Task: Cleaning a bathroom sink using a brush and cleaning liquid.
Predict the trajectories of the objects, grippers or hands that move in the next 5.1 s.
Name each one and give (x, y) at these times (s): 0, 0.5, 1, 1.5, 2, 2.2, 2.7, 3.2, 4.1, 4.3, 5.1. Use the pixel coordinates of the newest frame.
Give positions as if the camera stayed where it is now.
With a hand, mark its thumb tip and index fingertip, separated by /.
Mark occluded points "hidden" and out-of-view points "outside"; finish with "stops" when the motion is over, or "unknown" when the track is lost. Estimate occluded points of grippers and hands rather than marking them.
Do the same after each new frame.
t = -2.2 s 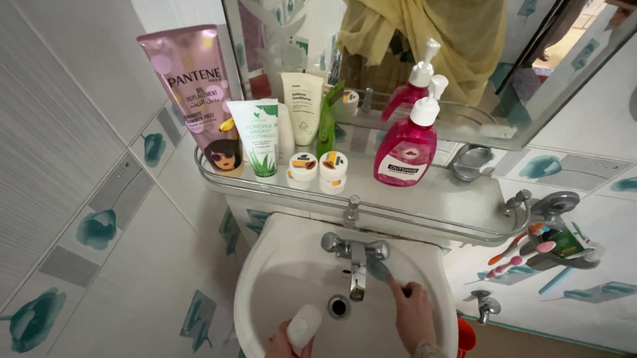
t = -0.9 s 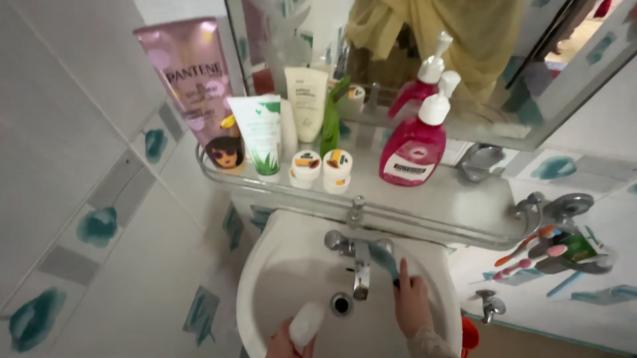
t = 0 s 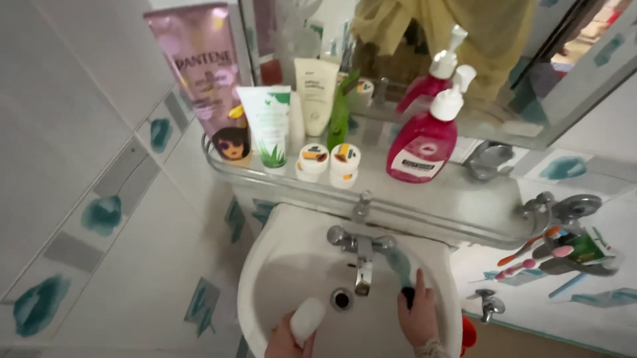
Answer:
blue scrub brush with black handle: (405, 279) (391, 256) (395, 240) (389, 284) (397, 275) (395, 279) (399, 266) (342, 243) (336, 254) (332, 241) (357, 243)
right hand: (400, 297)/(419, 270) (393, 280)/(395, 255) (404, 249)/(407, 246) (406, 288)/(391, 298) (388, 296)/(402, 273) (385, 301)/(396, 279) (391, 285)/(399, 264) (351, 266)/(347, 251) (344, 273)/(339, 258) (336, 257)/(338, 247) (355, 248)/(361, 251)

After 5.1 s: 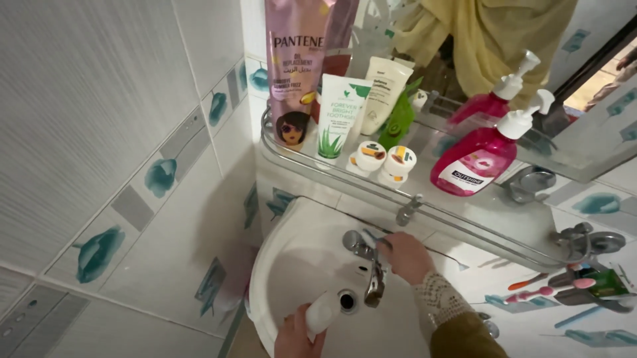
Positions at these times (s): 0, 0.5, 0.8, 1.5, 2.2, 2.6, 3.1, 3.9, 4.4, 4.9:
blue scrub brush with black handle: (378, 242) (372, 242) (368, 240) (361, 224) (370, 241) (365, 263) (372, 273) (365, 253) (373, 249) (363, 249)
right hand: (376, 246)/(380, 250) (370, 249)/(376, 249) (363, 255)/(370, 251) (367, 239)/(362, 231) (363, 265)/(363, 258) (358, 292)/(369, 267) (381, 289)/(373, 274) (381, 245)/(372, 241) (381, 244)/(374, 236) (376, 244)/(364, 236)

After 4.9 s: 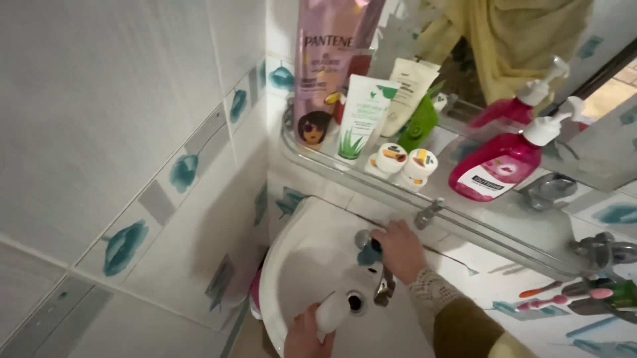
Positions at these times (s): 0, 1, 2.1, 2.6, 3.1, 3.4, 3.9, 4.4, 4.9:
blue scrub brush with black handle: (374, 250) (373, 228) (401, 243) (404, 241) (397, 232) (421, 244) (425, 252) (418, 258) (448, 311)
right hand: (387, 244)/(376, 236) (388, 234)/(386, 218) (416, 249)/(409, 238) (421, 246)/(410, 235) (429, 246)/(415, 236) (431, 250)/(418, 239) (431, 254)/(419, 243) (443, 272)/(431, 259) (470, 329)/(465, 316)

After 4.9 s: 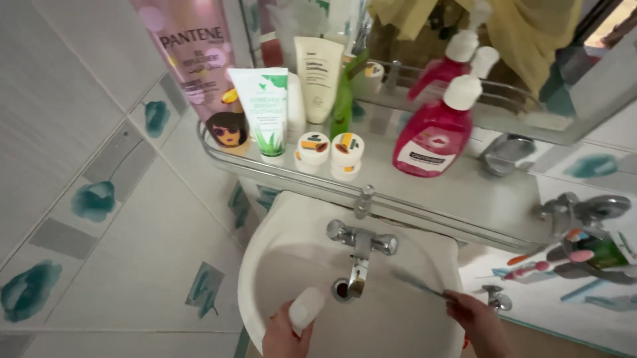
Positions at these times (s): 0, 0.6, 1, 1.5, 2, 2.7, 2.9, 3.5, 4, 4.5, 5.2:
blue scrub brush with black handle: (430, 290) (384, 261) (387, 261) (375, 254) (378, 257) (393, 268) (367, 254) (382, 262) (388, 264) (392, 274) (415, 261)
right hand: (452, 306)/(448, 293) (391, 266)/(397, 263) (397, 266)/(403, 264) (393, 263)/(402, 260) (396, 263)/(407, 261) (403, 276)/(410, 277) (378, 265)/(385, 265) (398, 273)/(404, 275) (403, 274)/(412, 274) (405, 285)/(408, 283) (415, 273)/(428, 262)

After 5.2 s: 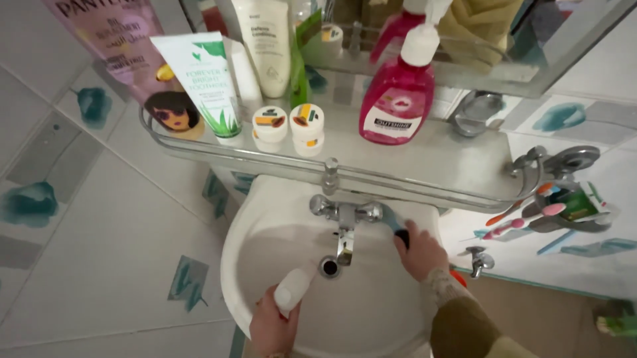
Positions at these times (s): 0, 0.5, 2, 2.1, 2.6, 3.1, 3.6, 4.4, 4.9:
blue scrub brush with black handle: (397, 229) (391, 230) (429, 271) (417, 249) (403, 224) (450, 263) (460, 306) (451, 243) (455, 280)
right hand: (398, 240)/(410, 228) (391, 251)/(385, 226) (429, 298)/(427, 264) (416, 279)/(417, 247) (411, 238)/(397, 216) (457, 278)/(452, 255) (463, 312)/(463, 293) (449, 255)/(449, 244) (454, 294)/(454, 280)

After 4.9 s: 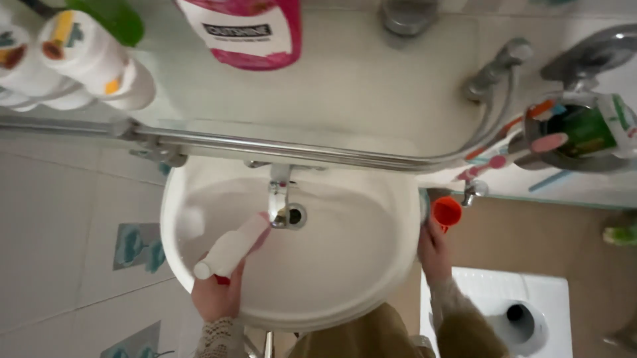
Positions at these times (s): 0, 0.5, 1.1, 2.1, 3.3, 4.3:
blue scrub brush with black handle: (425, 217) (409, 270) (417, 277) (384, 321) (231, 301) (171, 259)
white bottle of cleaning liquid: (234, 249) (233, 251) (163, 321) outside outside outside
left hand: (242, 260)/(215, 249) (240, 265)/(212, 253) (180, 337)/(129, 327) outside outside outside
right hand: (422, 232)/(424, 217) (418, 280)/(411, 263) (409, 296)/(411, 276) (369, 332)/(375, 313) (256, 297)/(228, 304) (179, 269)/(185, 262)

